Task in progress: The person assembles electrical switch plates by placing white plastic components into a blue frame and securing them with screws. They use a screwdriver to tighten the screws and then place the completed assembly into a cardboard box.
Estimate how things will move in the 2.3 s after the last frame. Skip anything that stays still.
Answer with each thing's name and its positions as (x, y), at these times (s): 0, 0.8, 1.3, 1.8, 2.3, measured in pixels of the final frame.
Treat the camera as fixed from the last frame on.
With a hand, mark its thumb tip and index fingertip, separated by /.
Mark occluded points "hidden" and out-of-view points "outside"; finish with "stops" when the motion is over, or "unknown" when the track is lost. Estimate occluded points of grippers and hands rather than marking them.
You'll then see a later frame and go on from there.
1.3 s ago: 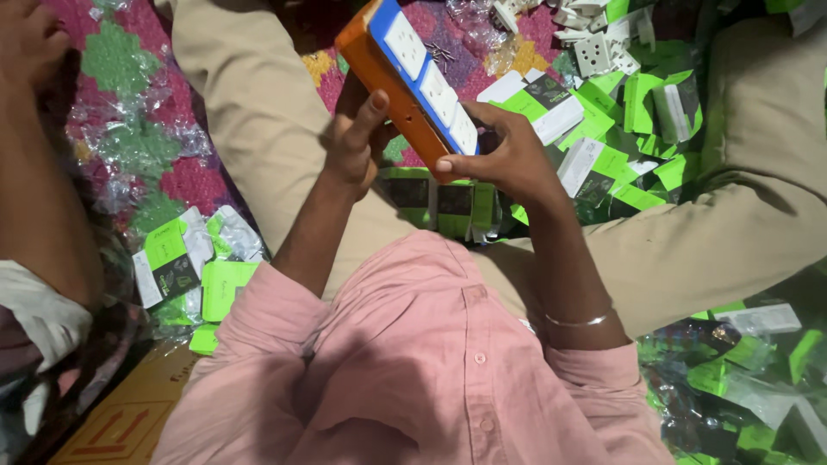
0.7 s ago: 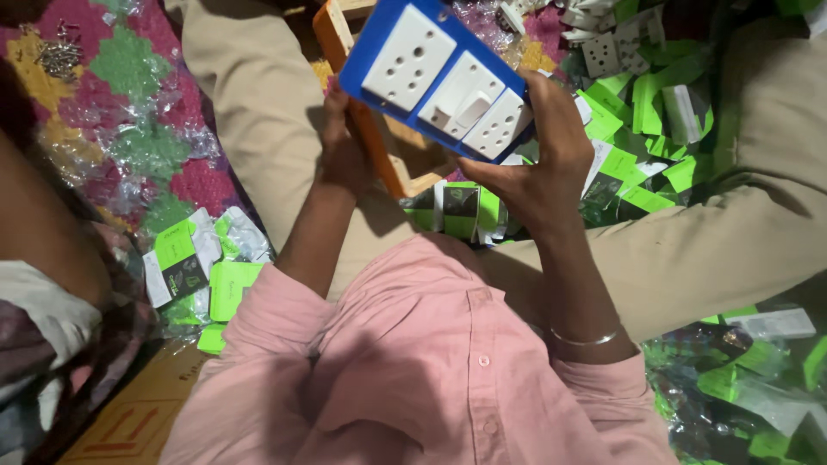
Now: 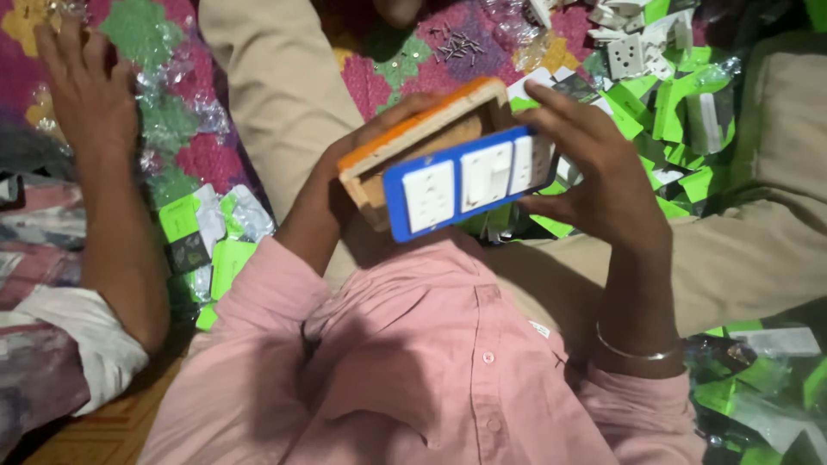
blue switch plate with white sockets: (470, 182) (442, 196) (487, 131) stops
orange wooden box: (402, 142) (412, 169) (473, 91) (424, 120) hidden
right hand: (520, 203)/(523, 114) (490, 207)/(471, 134) (521, 179)/(530, 89) (524, 182)/(532, 91) (517, 181)/(524, 93)

